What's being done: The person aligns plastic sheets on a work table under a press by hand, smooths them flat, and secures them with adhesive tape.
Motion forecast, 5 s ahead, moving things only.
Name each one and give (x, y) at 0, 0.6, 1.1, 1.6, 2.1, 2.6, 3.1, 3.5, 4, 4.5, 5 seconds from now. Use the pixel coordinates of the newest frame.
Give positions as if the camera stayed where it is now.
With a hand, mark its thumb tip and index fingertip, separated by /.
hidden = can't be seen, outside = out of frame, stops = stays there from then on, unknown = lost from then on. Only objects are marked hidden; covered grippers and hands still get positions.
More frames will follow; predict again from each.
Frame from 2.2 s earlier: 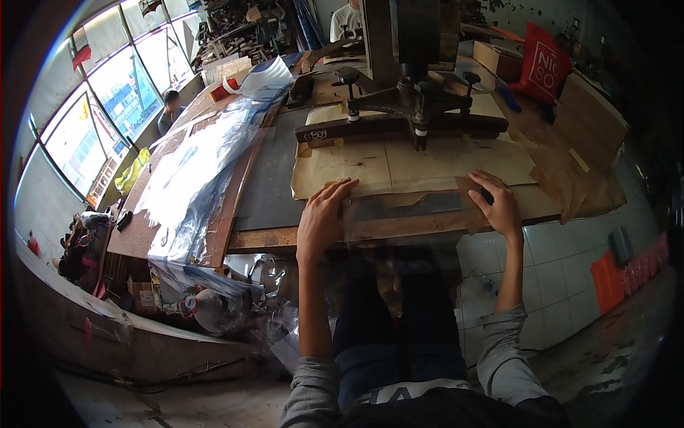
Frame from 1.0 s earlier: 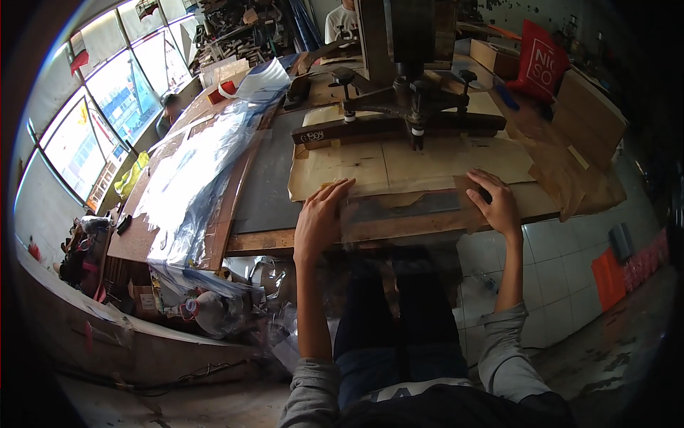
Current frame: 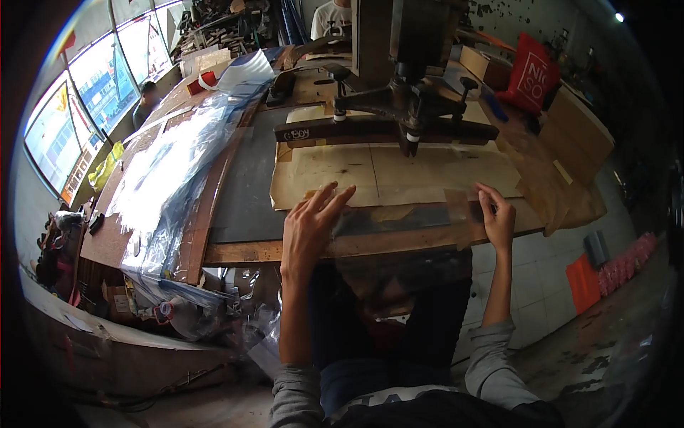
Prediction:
clear plastic sheet: (401, 241) (406, 269) (409, 250) (408, 212) (394, 221) (400, 233) (386, 241) (361, 104) (384, 132) (427, 233) (413, 205)
left hand: (332, 211)/(352, 184) (337, 275)/(351, 260) (348, 280)/(352, 277) (347, 258)/(353, 251) (333, 271)/(338, 263) (316, 263)/(318, 252) (312, 279)/(314, 274) (283, 180)/(287, 144) (308, 189)/(319, 156) (363, 258)/(384, 234) (355, 216)/(365, 192)
right hand: (481, 190)/(478, 183) (495, 191)/(485, 189) (447, 197)/(450, 190) (459, 143)/(465, 146) (445, 150)/(452, 152) (454, 153)/(449, 165) (446, 156)/(440, 160) (493, 50)/(482, 47) (507, 67)/(502, 65) (494, 175)/(498, 167) (472, 148)/(474, 148)

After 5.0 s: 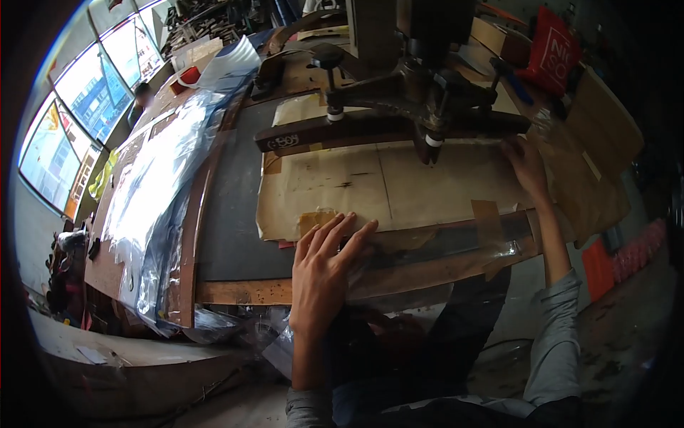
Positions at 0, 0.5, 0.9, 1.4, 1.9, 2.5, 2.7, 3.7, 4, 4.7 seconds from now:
right hand: (502, 144)/(503, 143) (493, 180)/(493, 160) (495, 176)/(493, 155) (496, 175)/(492, 154) (495, 176)/(492, 153) (496, 176)/(492, 154) (496, 176)/(492, 154) (496, 176)/(492, 153) (496, 175)/(492, 153) (512, 185)/(510, 178)

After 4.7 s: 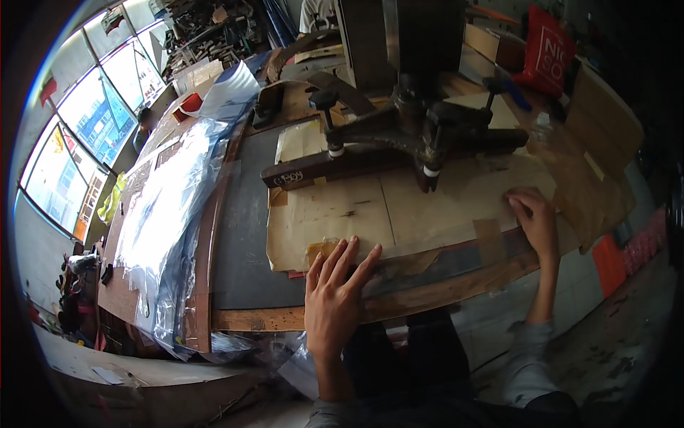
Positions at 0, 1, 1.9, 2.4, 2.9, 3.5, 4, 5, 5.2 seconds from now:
clear plastic sheet: (430, 246) (430, 237) (431, 238) (432, 237) (433, 240) (436, 250) (436, 254) (444, 266) (445, 265)
left hand: (364, 283)/(377, 246) (368, 280)/(379, 250) (368, 282)/(378, 249) (366, 279)/(377, 249) (369, 283)/(377, 248) (355, 283)/(376, 251) (350, 283)/(376, 254) stops

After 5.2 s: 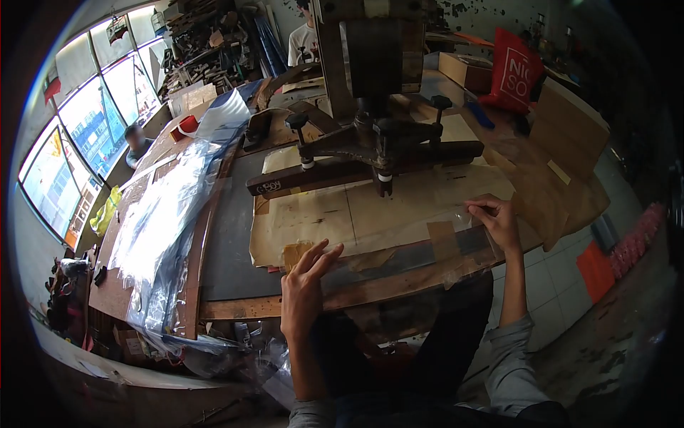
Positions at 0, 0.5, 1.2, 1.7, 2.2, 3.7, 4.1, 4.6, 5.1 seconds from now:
clear plastic sheet: (401, 259) (400, 283) (372, 305) (361, 288) (337, 329) (316, 332) (240, 332) (185, 304) (199, 316)
left hand: (315, 273)/(338, 245) (327, 279)/(336, 261) (350, 352)/(360, 335) (345, 341)/(351, 323) (277, 352)/(275, 339) (265, 365)/(266, 357) (190, 365)/(182, 356) (156, 324)/(160, 307) (175, 333)/(169, 319)
right hand: (470, 208)/(466, 204) (480, 222)/(475, 223) (383, 242)/(377, 234) (379, 211)/(382, 216) (351, 257)/(344, 245) (373, 239)/(385, 239) (305, 203)/(311, 192) (228, 321)/(202, 280) (238, 331)/(221, 325)

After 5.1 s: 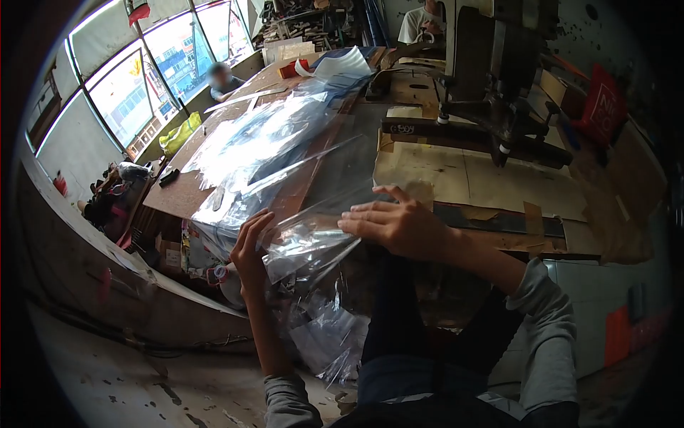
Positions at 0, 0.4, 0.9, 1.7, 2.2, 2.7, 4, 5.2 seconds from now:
clear plastic sheet: (315, 214) (347, 253) (405, 267) (494, 286) (489, 282) (488, 258) (489, 244) (489, 249)
left hand: (268, 232)/(270, 214) (212, 163)/(215, 149) (277, 185)/(267, 148) (425, 245)/(427, 225) (434, 228)/(425, 206) (432, 237)/(432, 220) (431, 236)/(429, 218) (445, 243)/(456, 232)
right hand: (363, 234)/(344, 225) (476, 321)/(458, 321) (517, 322)/(510, 310) (567, 262)/(573, 244) (557, 275)/(559, 256) (551, 247)/(550, 233) (551, 238)/(548, 225) (540, 255)/(550, 237)

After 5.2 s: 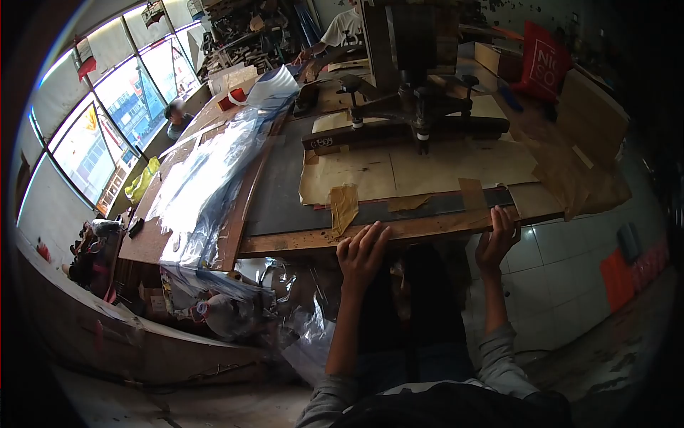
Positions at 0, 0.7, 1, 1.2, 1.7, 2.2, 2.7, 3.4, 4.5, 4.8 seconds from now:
clear plastic sheet: (427, 235) (428, 234) (430, 235) (431, 236) (431, 236) (431, 236) (424, 243) (444, 203) (407, 191) (405, 192)
left hand: (380, 240)/(386, 227) (382, 241)/(385, 228) (382, 242)/(385, 229) (382, 241)/(385, 229) (381, 241)/(385, 229) (381, 240)/(386, 228) (372, 253)/(376, 245) (390, 225)/(393, 211) (363, 202)/(364, 157) (354, 198)/(360, 167)
right hand: (489, 229)/(495, 209) (489, 232)/(494, 210) (489, 232)/(493, 210) (489, 232)/(494, 210) (489, 233)/(494, 210) (488, 232)/(494, 210) (474, 243)/(478, 229) (523, 176)/(515, 165) (464, 179)/(460, 169) (471, 171)/(468, 166)

